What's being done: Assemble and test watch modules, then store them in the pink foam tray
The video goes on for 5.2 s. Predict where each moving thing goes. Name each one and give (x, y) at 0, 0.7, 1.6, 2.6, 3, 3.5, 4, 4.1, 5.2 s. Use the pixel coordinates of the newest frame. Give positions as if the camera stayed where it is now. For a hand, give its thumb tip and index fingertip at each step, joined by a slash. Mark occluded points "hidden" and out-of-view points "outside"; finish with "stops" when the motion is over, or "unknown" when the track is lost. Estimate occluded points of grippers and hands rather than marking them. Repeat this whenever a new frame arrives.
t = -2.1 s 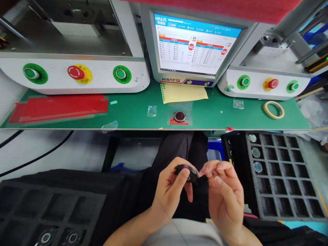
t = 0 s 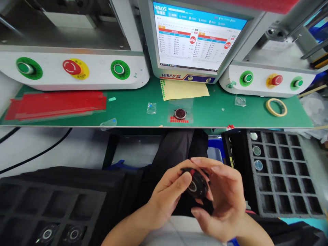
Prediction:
round black watch module: (195, 184) (198, 193) (189, 175) (137, 107) stops
round black watch module: (180, 113) (180, 113) (180, 113) (180, 113) (180, 113) (175, 109) (175, 151) (179, 156) (193, 191)
small red sticker: hidden hidden hidden hidden hidden hidden (202, 130) (201, 131) (199, 138)
left hand: (192, 174)/(210, 184) (196, 171)/(213, 198) (187, 160)/(198, 177) (132, 115)/(136, 105) (170, 116)/(176, 111) (179, 113)/(179, 105) (169, 154)/(179, 139) (173, 160)/(181, 142) (193, 224)/(198, 172)
right hand: (194, 210)/(215, 169) (196, 217)/(228, 183) (188, 200)/(210, 163) (189, 121)/(187, 123) (189, 121)/(188, 122) (189, 121)/(188, 123) (202, 128)/(201, 133) (207, 136)/(206, 140) (198, 192)/(201, 140)

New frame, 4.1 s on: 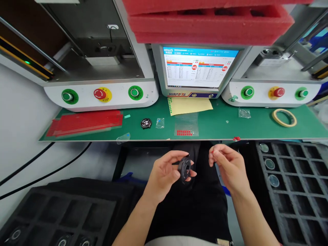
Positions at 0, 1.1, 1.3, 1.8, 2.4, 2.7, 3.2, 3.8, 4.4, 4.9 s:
round black watch module: (185, 169) (199, 204) (197, 196) (204, 193) (205, 193) (204, 192) (188, 170) (178, 167) (183, 173) (193, 185)
small red sticker: (206, 144) (203, 152) (213, 149) (212, 201) (198, 185) (192, 178) (182, 166) hidden hidden hidden
left hand: (180, 173)/(187, 155) (200, 238)/(203, 185) (203, 221)/(201, 179) (201, 199)/(204, 181) (202, 199)/(207, 181) (201, 197)/(205, 182) (188, 181)/(190, 159) (178, 156)/(183, 166) (187, 167)/(191, 172) (196, 188)/(205, 181)
right hand: (211, 149)/(211, 153) (204, 205)/(205, 154) (205, 183)/(215, 153) (212, 201)/(212, 206) (212, 201)/(213, 205) (211, 196)/(212, 201) (229, 176)/(224, 174) (209, 174)/(210, 175) (201, 172)/(202, 168) (198, 185)/(196, 169)

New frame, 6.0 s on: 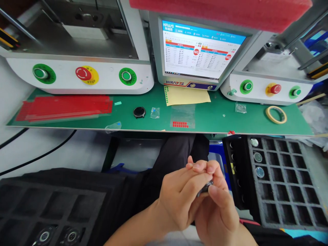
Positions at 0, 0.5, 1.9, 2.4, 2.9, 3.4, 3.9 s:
round black watch module: (204, 188) (197, 184) (199, 181) (216, 146) (206, 150) (202, 153) (199, 155)
left hand: (210, 198)/(215, 178) (199, 186)/(212, 181) (194, 160)/(206, 180) (147, 111)/(154, 110) (139, 113)/(141, 114) stops
right hand: (217, 189)/(213, 177) (223, 194)/(210, 167) (192, 209)/(214, 182) (211, 155)/(232, 152) (204, 157)/(217, 156) (200, 160)/(212, 159) (198, 161)/(210, 159)

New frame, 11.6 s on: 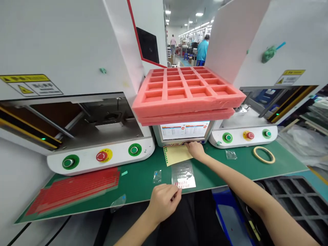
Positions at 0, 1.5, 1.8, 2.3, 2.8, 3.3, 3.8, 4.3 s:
round black watch module: hidden outside outside outside outside (182, 232) (189, 209) (189, 208)
left hand: (178, 187)/(175, 199) outside outside outside outside (189, 245)/(184, 222) (193, 217)/(187, 203) (193, 215)/(186, 201)
right hand: (186, 149)/(188, 145) (163, 233)/(166, 233) (163, 233)/(166, 234) (163, 235)/(166, 242) outside (190, 198)/(189, 201) (187, 180)/(188, 184) (190, 181)/(188, 182)

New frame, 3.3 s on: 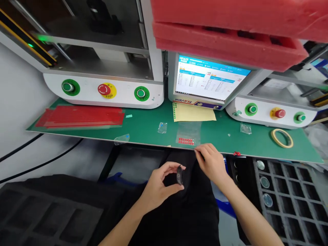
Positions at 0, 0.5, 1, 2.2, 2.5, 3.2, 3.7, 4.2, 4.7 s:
round black watch module: (180, 176) (187, 163) (188, 162) (183, 161) (183, 161) (193, 202) (199, 213) (198, 211) (196, 204)
small red sticker: hidden hidden hidden hidden hidden (206, 211) (204, 223) (204, 216) (203, 210)
left hand: (186, 187)/(184, 169) (191, 169)/(187, 157) (190, 168)/(187, 156) (186, 169)/(185, 159) (186, 169)/(185, 159) (197, 215)/(196, 189) (202, 226)/(205, 201) (200, 225)/(204, 200) (200, 224)/(195, 189)
right hand: (193, 153)/(191, 155) (192, 139)/(192, 143) (194, 141)/(193, 141) (194, 139)/(193, 143) (187, 138)/(192, 138) (205, 210)/(204, 214) (205, 220)/(202, 224) (204, 218)/(202, 222) (205, 207)/(204, 216)

